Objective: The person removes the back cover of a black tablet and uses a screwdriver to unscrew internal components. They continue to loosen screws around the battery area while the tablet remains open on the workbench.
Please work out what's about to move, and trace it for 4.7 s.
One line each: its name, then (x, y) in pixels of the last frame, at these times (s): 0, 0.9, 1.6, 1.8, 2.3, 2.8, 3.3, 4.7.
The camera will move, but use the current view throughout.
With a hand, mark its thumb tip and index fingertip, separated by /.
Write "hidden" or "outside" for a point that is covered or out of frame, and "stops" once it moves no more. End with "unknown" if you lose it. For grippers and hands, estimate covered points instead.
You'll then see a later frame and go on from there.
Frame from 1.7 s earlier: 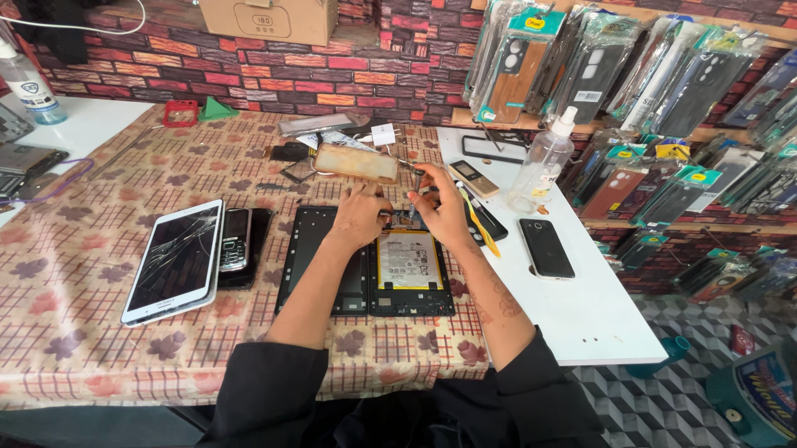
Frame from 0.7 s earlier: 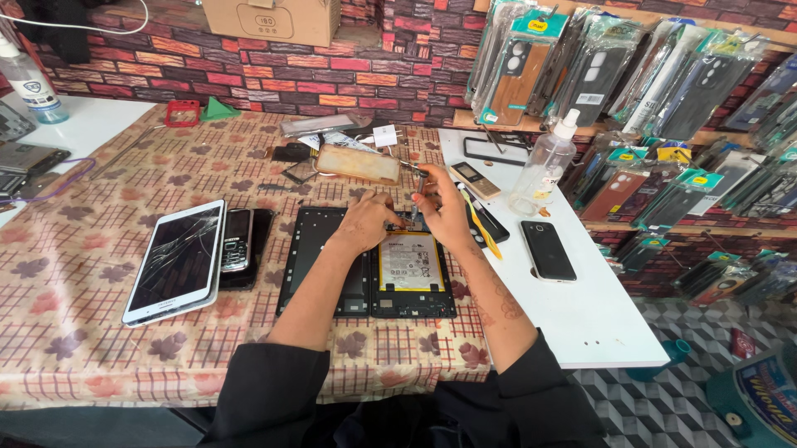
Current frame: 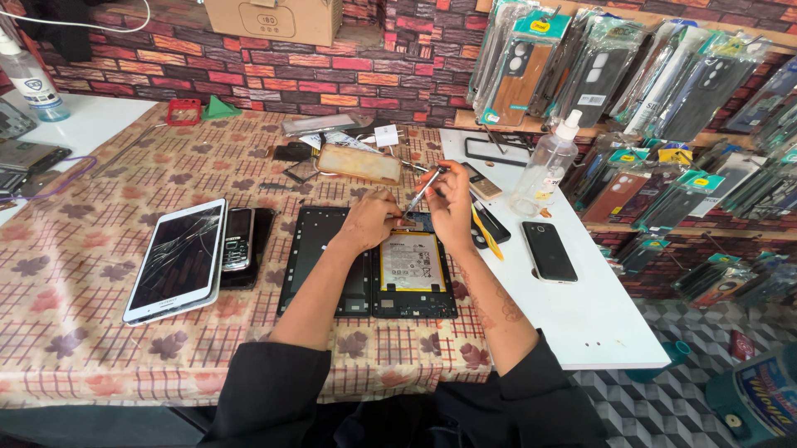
left hand: (399, 225)/(399, 220) (395, 232)/(402, 223) (393, 228)/(396, 221) (389, 227)/(393, 221) (392, 230)/(397, 221) (397, 233)/(399, 224) (346, 215)/(353, 213) (353, 220)/(355, 213)

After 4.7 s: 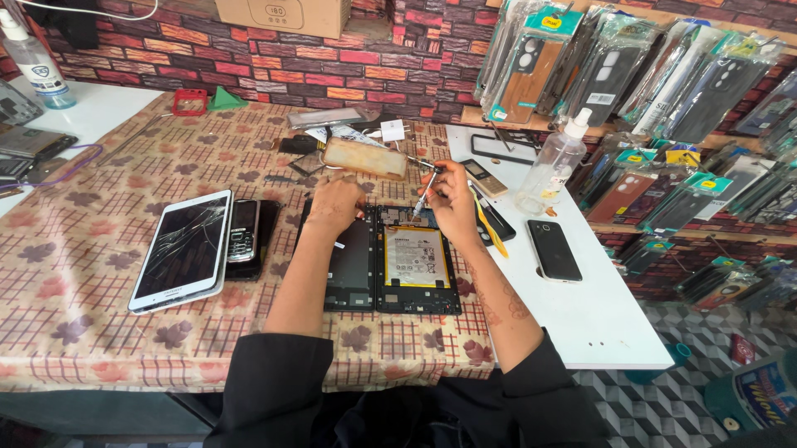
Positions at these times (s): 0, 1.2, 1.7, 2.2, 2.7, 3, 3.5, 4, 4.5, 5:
left hand: (358, 214)/(361, 207) (363, 215)/(361, 205) (364, 215)/(362, 205) (364, 214)/(361, 204) (364, 214)/(362, 203) (365, 215)/(362, 204) (368, 214)/(363, 205) (365, 214)/(363, 204) (400, 223)/(390, 200) (406, 239)/(397, 210)
right hand: (429, 192)/(434, 165) (429, 192)/(435, 165) (429, 192)/(436, 165) (427, 187)/(441, 164) (418, 187)/(431, 168) (419, 187)/(431, 168) (419, 187)/(431, 167) (420, 187)/(430, 167) (422, 182)/(433, 161) (417, 178)/(435, 160)

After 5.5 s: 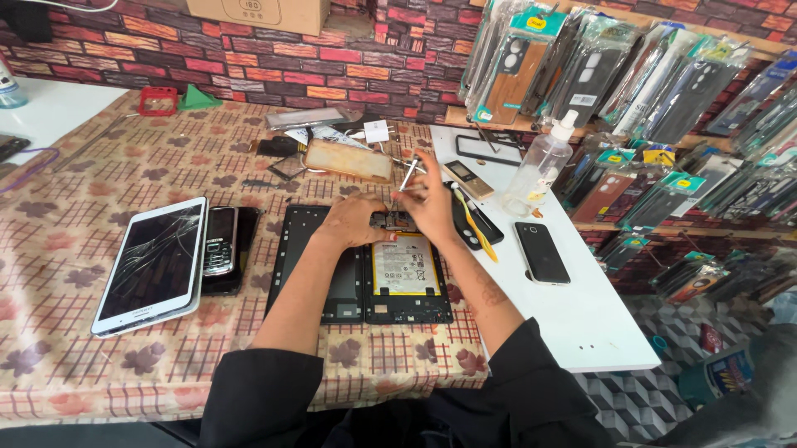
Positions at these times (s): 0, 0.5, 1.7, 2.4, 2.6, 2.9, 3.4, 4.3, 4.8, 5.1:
left hand: (394, 242)/(385, 212) (393, 241)/(384, 212) (393, 242)/(384, 213) (399, 248)/(389, 209) (399, 248)/(388, 209) (396, 247)/(385, 209) (392, 232)/(381, 212) (368, 216)/(369, 206) (369, 216)/(369, 208) (371, 218)/(375, 209)
right hand: (394, 196)/(417, 153) (403, 195)/(424, 154) (395, 194)/(408, 158) (403, 192)/(412, 159) (395, 195)/(408, 165) (402, 192)/(415, 163) (406, 190)/(418, 158) stops

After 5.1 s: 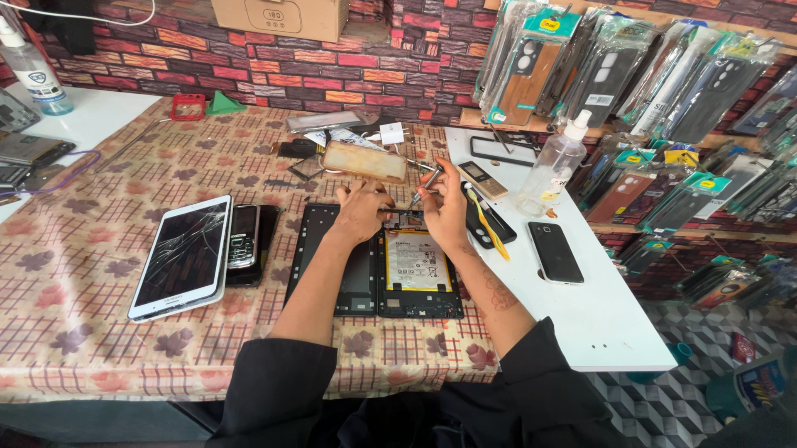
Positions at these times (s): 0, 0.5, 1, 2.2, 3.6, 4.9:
left hand: (387, 218)/(391, 209) (383, 219)/(391, 209) (382, 219)/(391, 209) (393, 219)/(394, 213) (354, 220)/(362, 216) (354, 223)/(361, 218)

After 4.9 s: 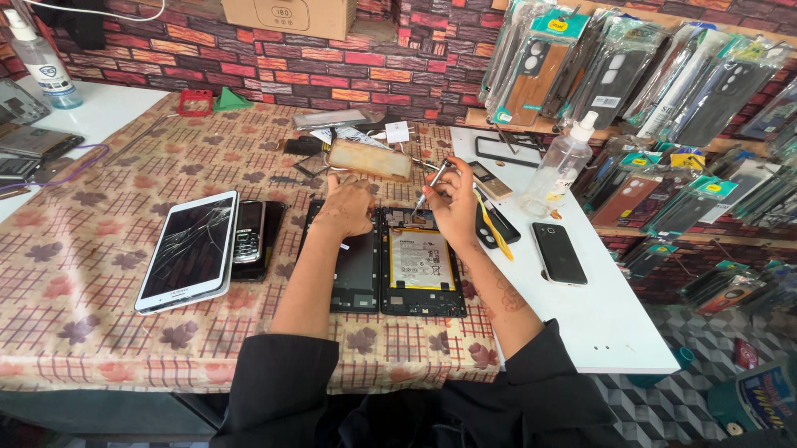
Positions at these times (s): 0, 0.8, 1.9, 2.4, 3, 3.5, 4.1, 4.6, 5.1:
silver precision screwdriver: (430, 188) (417, 193) (423, 190) (412, 192) (406, 193) (407, 193) (412, 193) stops
left hand: (360, 220)/(367, 216) (389, 225)/(380, 210) (388, 226)/(381, 209) (389, 227)/(382, 208) (389, 227)/(381, 207) (389, 227)/(380, 209) (389, 227)/(380, 209) (383, 219)/(380, 207) (372, 200)/(377, 194)
right hand: (426, 188)/(446, 159) (411, 198)/(428, 166) (419, 194)/(437, 163) (404, 199)/(416, 168) (397, 203)/(407, 172) (405, 201)/(412, 169) (400, 208)/(416, 169) (405, 201)/(417, 169) (413, 198)/(426, 163)

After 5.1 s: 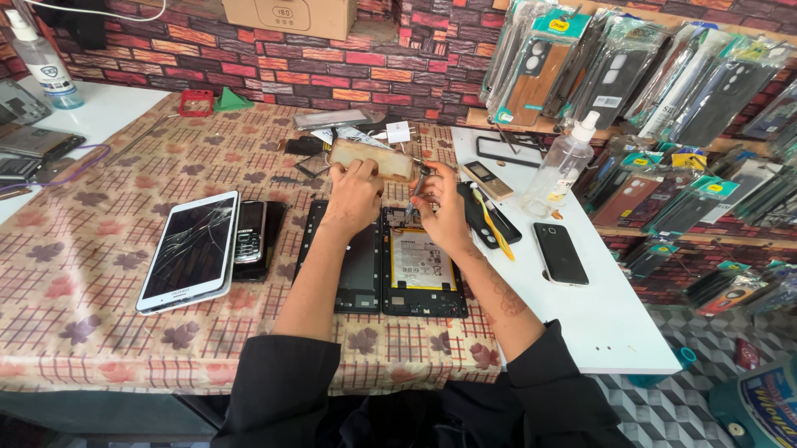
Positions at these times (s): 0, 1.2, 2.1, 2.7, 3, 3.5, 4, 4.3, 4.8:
left hand: (373, 199)/(378, 194) (368, 198)/(376, 194) (385, 200)/(385, 192) (389, 201)/(385, 192) (386, 195)/(384, 187) (384, 196)/(385, 188) (382, 195)/(384, 183) (382, 209)/(384, 203) (394, 228)/(397, 219)

